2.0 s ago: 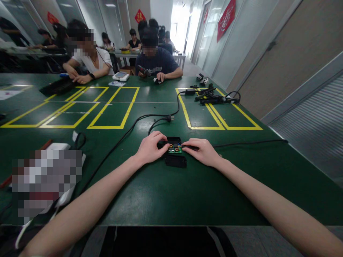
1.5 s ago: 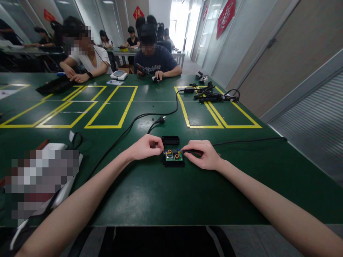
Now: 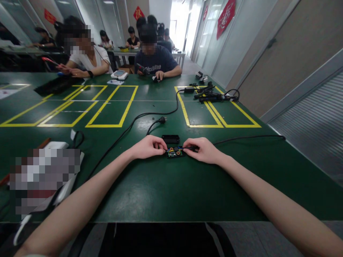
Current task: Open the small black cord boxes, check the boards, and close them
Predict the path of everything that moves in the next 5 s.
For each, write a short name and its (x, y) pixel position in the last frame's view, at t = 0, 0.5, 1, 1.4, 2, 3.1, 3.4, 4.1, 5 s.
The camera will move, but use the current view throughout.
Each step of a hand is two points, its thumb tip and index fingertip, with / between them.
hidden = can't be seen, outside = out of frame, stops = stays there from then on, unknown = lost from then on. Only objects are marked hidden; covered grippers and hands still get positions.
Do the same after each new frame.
left hand: (165, 153)/(166, 153) (164, 152)/(163, 153) (164, 152)/(162, 156) (163, 151)/(163, 154) (161, 149)/(161, 152) (168, 156)/(169, 146) (169, 156)/(169, 147) (168, 156)/(169, 147) (169, 155)/(175, 136)
right hand: (184, 150)/(184, 150) (184, 150)/(185, 152) (186, 153)/(187, 154) (186, 153)/(186, 156) (183, 151)/(183, 153) (181, 144)/(179, 144) (180, 144)/(180, 145) (181, 143)/(180, 145) (181, 144)/(183, 143)

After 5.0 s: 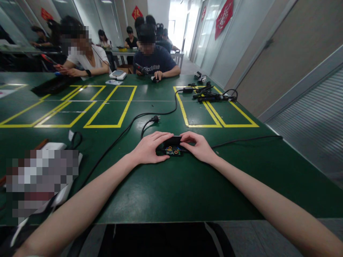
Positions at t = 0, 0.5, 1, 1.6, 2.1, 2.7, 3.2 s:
small black cord box with circuit board: (173, 151) (173, 151) (174, 149) (175, 148) (175, 150) (181, 149) (177, 149)
black plastic box lid: (172, 141) (173, 143) (174, 146) (175, 146) (174, 149) (181, 147) (177, 147)
left hand: (168, 155)/(174, 136) (168, 155)/(175, 136) (170, 150)/(171, 145) (172, 151)/(169, 146) (172, 153)/(172, 148) (174, 154)/(175, 148) (176, 154)/(173, 146)
right hand: (180, 144)/(182, 143) (181, 142)/(185, 140) (179, 147)/(180, 142) (176, 151)/(174, 146) (178, 152)/(175, 149) (179, 154)/(178, 145) (178, 153)/(177, 148)

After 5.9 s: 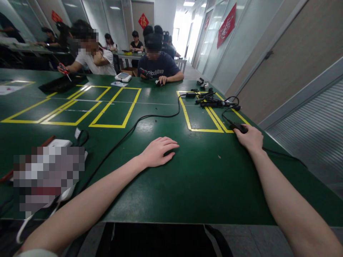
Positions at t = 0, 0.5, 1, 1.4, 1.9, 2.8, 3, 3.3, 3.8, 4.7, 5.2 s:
small black cord box with circuit board: (238, 131) (239, 131) (243, 131) (247, 128) (237, 130) (179, 157) (179, 154) (177, 154) (178, 154) (173, 152) (174, 150)
black plastic box lid: (241, 129) (245, 129) hidden hidden hidden hidden hidden (178, 138) stops
left hand: (174, 153)/(179, 149) (173, 153)/(179, 148) (173, 154)/(178, 149) (173, 154)/(178, 149) (173, 154)/(179, 149) (179, 165)/(181, 149) (178, 162)/(179, 146) (177, 162)/(177, 148) (175, 158)/(171, 151) (164, 154)/(163, 153) (163, 152)/(163, 151)

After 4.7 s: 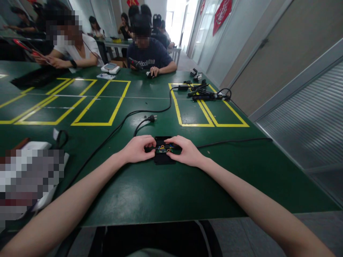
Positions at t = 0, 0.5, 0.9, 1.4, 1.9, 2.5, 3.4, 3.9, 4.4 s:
small black cord box with circuit board: (163, 149) (164, 147) (164, 146) (165, 154) (165, 156) (164, 151) stops
left hand: (153, 151)/(153, 150) (153, 149)/(152, 149) (151, 147)/(151, 147) (152, 155)/(150, 154) (152, 157)/(151, 156) (152, 153)/(151, 152) (153, 150)/(154, 152) (160, 158)/(161, 149) (160, 158)/(161, 149)
right hand: (169, 153)/(163, 144) (170, 149)/(165, 141) (176, 145)/(176, 147) (177, 152)/(176, 154) (177, 153)/(177, 155) (177, 151)/(173, 151) (173, 154)/(173, 153) (173, 145)/(169, 146) (174, 145)/(169, 141)

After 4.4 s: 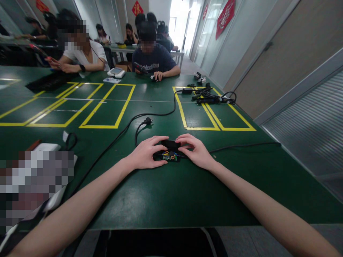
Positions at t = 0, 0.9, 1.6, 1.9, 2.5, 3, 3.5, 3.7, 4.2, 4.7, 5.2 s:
black plastic box lid: (170, 145) (171, 147) (170, 153) (171, 152) (171, 153) (171, 154) (170, 154) (172, 153) (170, 153) stops
left hand: (165, 162)/(166, 152) (165, 161)/(166, 154) (166, 160)/(164, 155) (167, 159)/(166, 151) (165, 159)/(167, 152) (170, 161)/(167, 156) (171, 161)/(168, 154) (172, 160)/(170, 152) (173, 161)/(173, 147) (173, 160)/(166, 153) (171, 157)/(166, 152)
right hand: (179, 149)/(174, 144) (178, 150)/(173, 144) (177, 153)/(175, 153) (174, 160)/(169, 151) (174, 158)/(169, 152) (172, 160)/(169, 153) (172, 160)/(170, 153) (173, 161)/(170, 153) (177, 157)/(172, 152) (176, 160)/(170, 153) (174, 157)/(171, 151)

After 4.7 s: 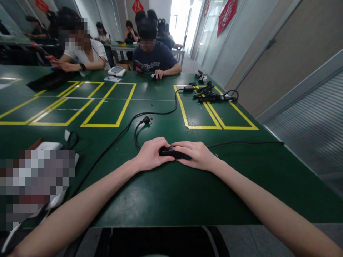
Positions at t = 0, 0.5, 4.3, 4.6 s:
small black cord box with circuit board: (171, 153) (172, 151) (241, 125) (225, 133)
left hand: (174, 158)/(168, 152) (173, 156)/(167, 151) (167, 151)/(172, 149) (167, 152)/(171, 150)
right hand: (178, 159)/(171, 152) (176, 156)/(173, 150) (236, 126)/(240, 123) unknown

